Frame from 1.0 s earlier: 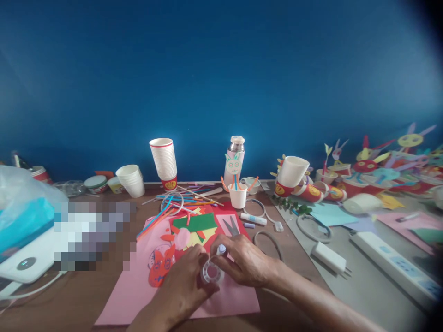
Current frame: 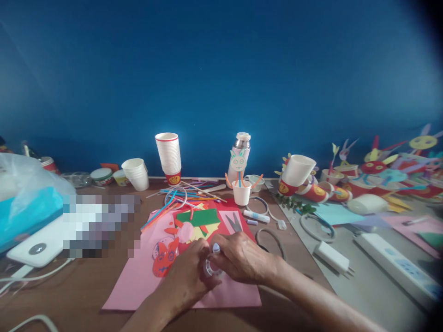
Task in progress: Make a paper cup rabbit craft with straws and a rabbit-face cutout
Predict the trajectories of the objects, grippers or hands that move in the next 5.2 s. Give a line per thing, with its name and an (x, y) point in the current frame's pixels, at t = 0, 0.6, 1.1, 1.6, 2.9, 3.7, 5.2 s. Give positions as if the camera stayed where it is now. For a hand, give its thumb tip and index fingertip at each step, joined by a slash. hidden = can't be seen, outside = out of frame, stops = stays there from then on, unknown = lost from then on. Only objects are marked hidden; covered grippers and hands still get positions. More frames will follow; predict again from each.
white marker pen: (216, 250) (218, 241) (221, 244) (218, 249) (219, 249) (230, 234) (220, 218)
clear tape roll: (215, 265) (216, 264) (215, 265) (212, 266) (213, 267) (215, 264) (194, 235)
right hand: (215, 254)/(216, 252) (214, 239)/(219, 246) (217, 249)/(216, 248) (214, 254)/(217, 252) (215, 254)/(218, 255) (233, 223)/(231, 228) (230, 223)/(224, 217)

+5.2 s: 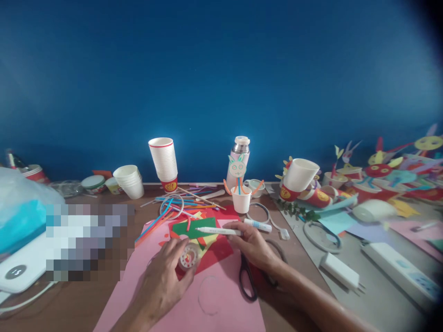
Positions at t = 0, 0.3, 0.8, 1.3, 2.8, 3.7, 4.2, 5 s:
white marker pen: (219, 231) (219, 232) (212, 241) (181, 269) (208, 277) (217, 256) (207, 236) (221, 232)
clear tape roll: (188, 256) (186, 253) hidden hidden (179, 252) stops
purple pen cap: (253, 234) (253, 234) (253, 234) hidden (216, 269) (229, 251) (228, 236) (247, 249)
left hand: (190, 261)/(191, 241) (190, 257)/(190, 241) (196, 252)/(201, 246) (186, 245)/(195, 247) (211, 270)/(203, 298) (226, 250)/(216, 267) (192, 215)/(194, 222) (202, 289)/(207, 286)
right hand: (229, 237)/(223, 229) (231, 234)/(225, 232) (222, 251)/(218, 246) (254, 226)/(250, 228) (226, 262)/(213, 266) (233, 247)/(230, 252) (234, 229)/(231, 230) (247, 228)/(247, 227)

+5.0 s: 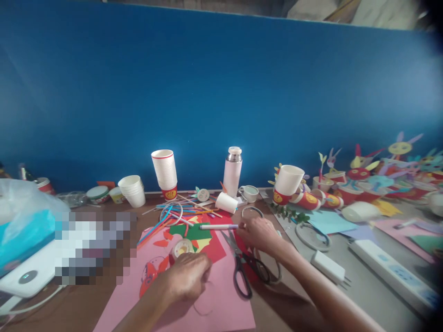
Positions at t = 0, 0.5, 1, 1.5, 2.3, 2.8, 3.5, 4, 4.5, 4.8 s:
black-handled scissors: (242, 262) (243, 260) (248, 263) (262, 247) (230, 200) (212, 203) (215, 204) (202, 217) (199, 220) (198, 220)
pink paper circle: hidden hidden (190, 201) (183, 197) (191, 202) (205, 227) (198, 216) (187, 211) (188, 214) (188, 215)
left hand: (202, 286)/(207, 283) (204, 257)/(205, 257) (185, 206)/(181, 209) (179, 203)/(175, 202) (189, 208)/(185, 207) (201, 225)/(200, 225) (199, 213)/(199, 214) (187, 207)/(188, 205) (191, 209)/(189, 211) (191, 210)/(187, 214)
right hand: (243, 230)/(243, 229) (244, 273)/(250, 260) (261, 262)/(254, 256) (269, 250)/(254, 242) (232, 212)/(223, 208) (209, 220)/(209, 211) (209, 212)/(209, 208) (200, 232)/(201, 232) (200, 236)/(201, 236) (200, 236)/(202, 237)

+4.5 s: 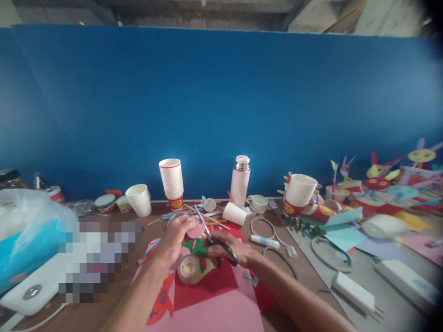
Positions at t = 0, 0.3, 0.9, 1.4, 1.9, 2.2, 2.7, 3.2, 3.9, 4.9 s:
pink paper circle: (195, 227) (195, 228) (198, 233) (198, 234) (198, 234) (199, 233) (199, 233) (199, 232) (198, 234) (193, 239)
left hand: (198, 222)/(196, 223) (198, 223)/(195, 227) (201, 225)/(197, 231) (201, 226)/(199, 230) (200, 228)/(198, 230) (200, 228)/(197, 231) (201, 227)/(198, 230) (204, 226)/(201, 228) (202, 228)/(199, 230) (199, 231)/(198, 233)

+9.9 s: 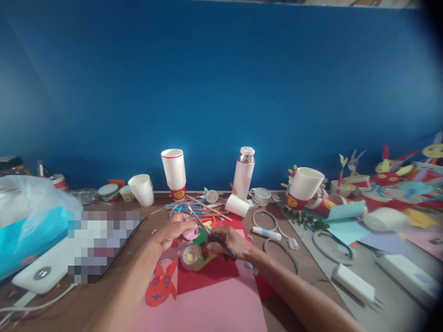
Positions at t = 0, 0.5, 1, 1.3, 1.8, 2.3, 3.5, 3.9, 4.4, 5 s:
pink paper circle: (190, 232) (194, 224) (191, 220) (191, 219) (190, 219) (191, 220) (194, 213) (193, 213) (191, 216) (191, 218)
left hand: (201, 226)/(199, 229) (203, 219)/(198, 223) (200, 217)/(200, 218) (200, 219)/(201, 219) (200, 220)/(201, 220) (200, 222)/(200, 221) (204, 216)/(202, 219) (203, 218)/(203, 218) (201, 220)/(200, 221) (202, 222)/(201, 223)
right hand: (208, 248)/(211, 250) (209, 240)/(212, 243) (208, 244)/(212, 245) (208, 244)/(212, 245) (208, 245)/(212, 247) (208, 246)/(212, 248) (207, 238)/(211, 241) (207, 242)/(211, 243) (207, 244)/(212, 245) (207, 247)/(209, 245)

